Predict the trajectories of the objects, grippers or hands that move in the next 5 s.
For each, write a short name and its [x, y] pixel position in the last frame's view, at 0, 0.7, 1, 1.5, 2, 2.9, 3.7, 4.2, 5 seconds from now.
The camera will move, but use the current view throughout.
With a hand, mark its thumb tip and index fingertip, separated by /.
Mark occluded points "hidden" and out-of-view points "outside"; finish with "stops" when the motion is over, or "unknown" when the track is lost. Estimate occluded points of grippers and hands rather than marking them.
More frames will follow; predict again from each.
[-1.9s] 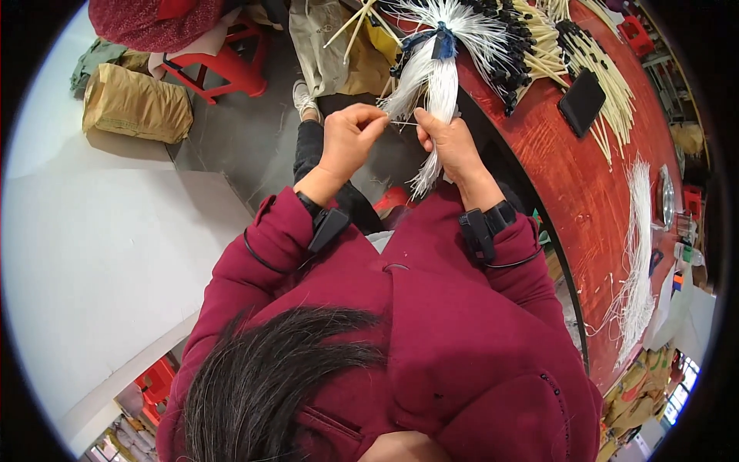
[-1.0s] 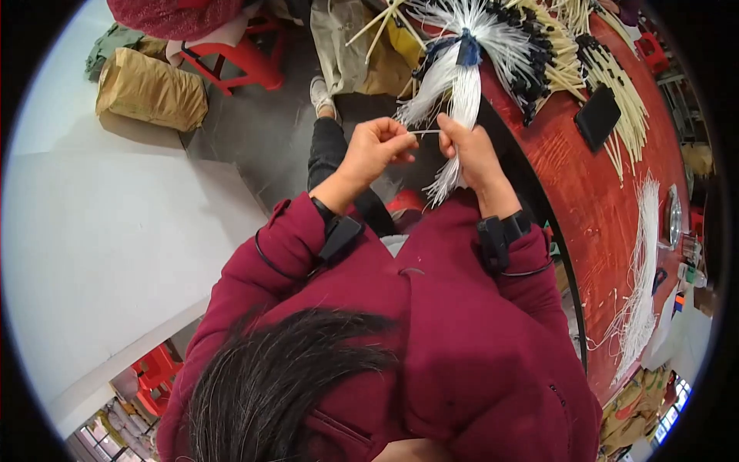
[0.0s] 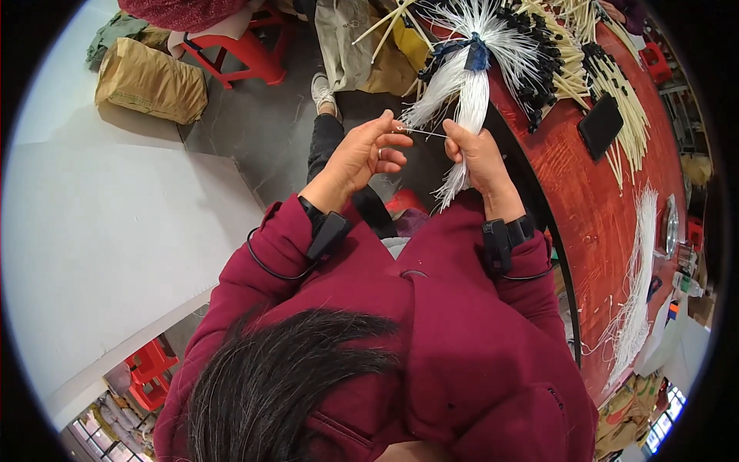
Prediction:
left hand: [398, 119]/[402, 129] [389, 123]/[393, 133] [395, 139]/[397, 145] [390, 151]/[394, 161] [390, 135]/[397, 150] [447, 163]/[443, 162] [398, 158]/[396, 162] [422, 120]/[428, 125] [414, 135]/[413, 134]
right hand: [447, 120]/[457, 145] [443, 126]/[457, 146] [444, 128]/[458, 147] [444, 128]/[458, 147] [448, 128]/[462, 147] [446, 119]/[424, 129] [441, 120]/[431, 133] [439, 121]/[436, 135] [440, 123]/[443, 144]

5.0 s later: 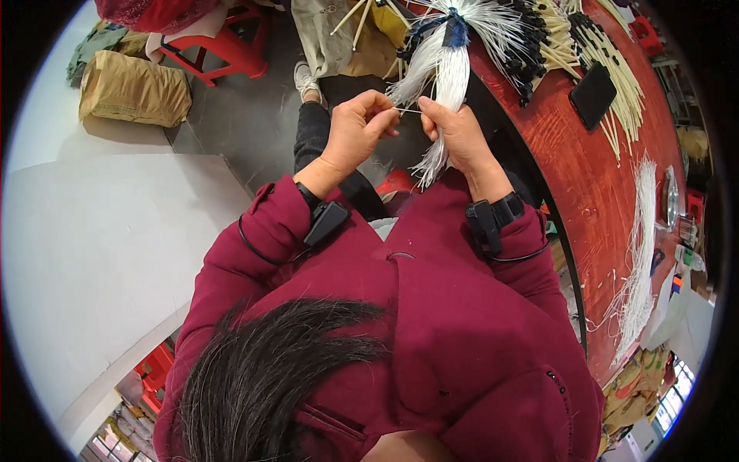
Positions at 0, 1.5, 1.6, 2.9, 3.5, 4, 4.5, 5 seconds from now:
left hand: [397, 114]/[396, 114] [369, 105]/[371, 116] [368, 106]/[370, 117] [380, 124]/[380, 138] [329, 105]/[332, 110] [407, 149]/[406, 153] [374, 149]/[377, 156] [391, 84]/[391, 76]
right hand: [423, 100]/[428, 121] [424, 107]/[437, 130] [424, 107]/[437, 131] [427, 111]/[444, 131] [423, 104]/[422, 125] [426, 99]/[410, 112] [419, 104]/[421, 126] [419, 107]/[422, 129]

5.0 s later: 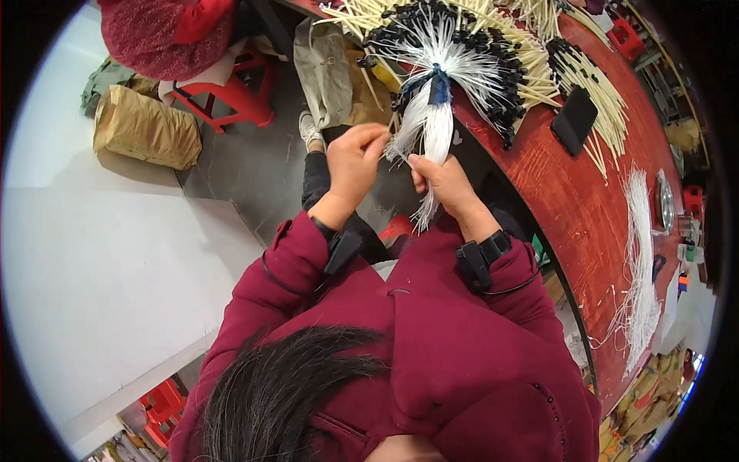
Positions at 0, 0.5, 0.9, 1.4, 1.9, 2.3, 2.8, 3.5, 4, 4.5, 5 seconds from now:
left hand: [387, 137]/[387, 130] [387, 181]/[387, 178] [385, 167]/[383, 167] [378, 168]/[375, 170] [362, 157]/[367, 164] [372, 172]/[374, 181] [364, 174]/[366, 179] [356, 179]/[364, 191] [357, 184]/[359, 193] [339, 175]/[339, 179] [426, 180]/[428, 182]

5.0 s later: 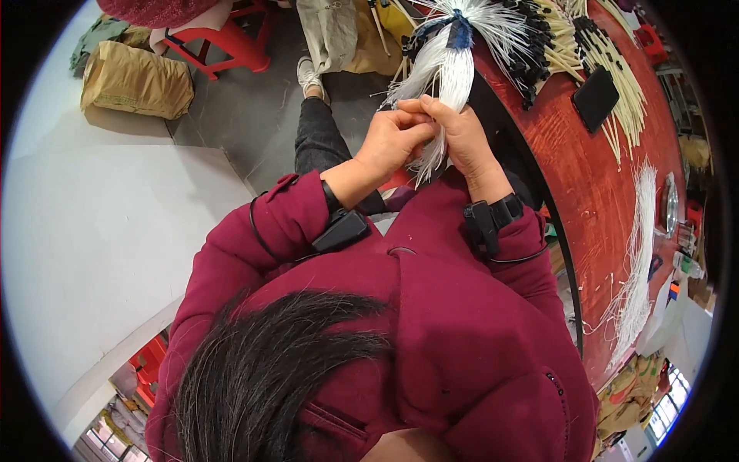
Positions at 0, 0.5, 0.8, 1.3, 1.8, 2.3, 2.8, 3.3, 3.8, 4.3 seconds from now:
left hand: [435, 130]/[436, 132] [392, 150]/[392, 157] [408, 117]/[412, 121] [399, 116]/[399, 106] [403, 124]/[401, 123] [408, 134]/[410, 129] [409, 123]/[406, 123] [376, 108]/[381, 113] [383, 127]/[382, 123] [415, 97]/[416, 97]
right hand: [429, 99]/[410, 109] [424, 101]/[415, 112] [424, 98]/[417, 116] [422, 104]/[420, 122] [421, 106]/[421, 124] [424, 108]/[425, 126] stops

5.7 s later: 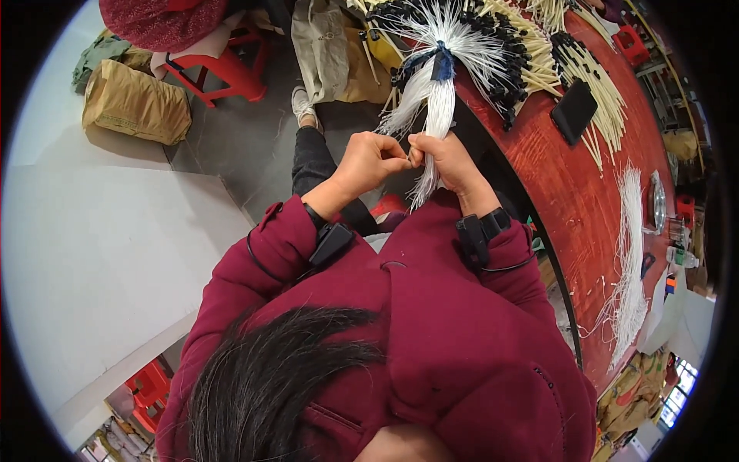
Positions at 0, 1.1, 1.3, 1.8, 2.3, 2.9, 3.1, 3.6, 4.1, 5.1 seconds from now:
left hand: [402, 163]/[400, 161] [408, 164]/[406, 166] [402, 154]/[403, 155] [397, 150]/[397, 154] [377, 138]/[378, 143] [377, 149]/[380, 161] [376, 149]/[381, 159] [382, 161]/[379, 174] [368, 146]/[379, 157] [359, 155]/[354, 157]

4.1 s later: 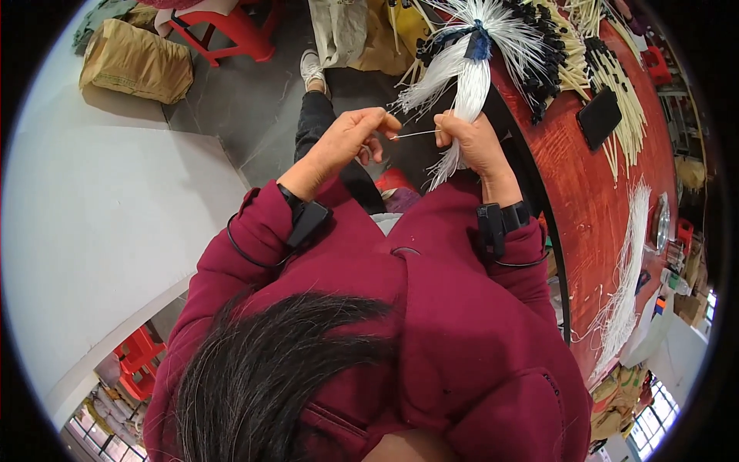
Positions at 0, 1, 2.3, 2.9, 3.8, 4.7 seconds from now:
left hand: [386, 116]/[396, 129] [373, 124]/[368, 125] [411, 142]/[404, 145] [413, 106]/[420, 110] [404, 125]/[397, 125] [388, 106]/[385, 108]
right hand: [438, 118]/[446, 134] [436, 108]/[422, 117] [436, 104]/[422, 115] [434, 104]/[431, 123] [434, 107]/[434, 126] [434, 109]/[440, 133]

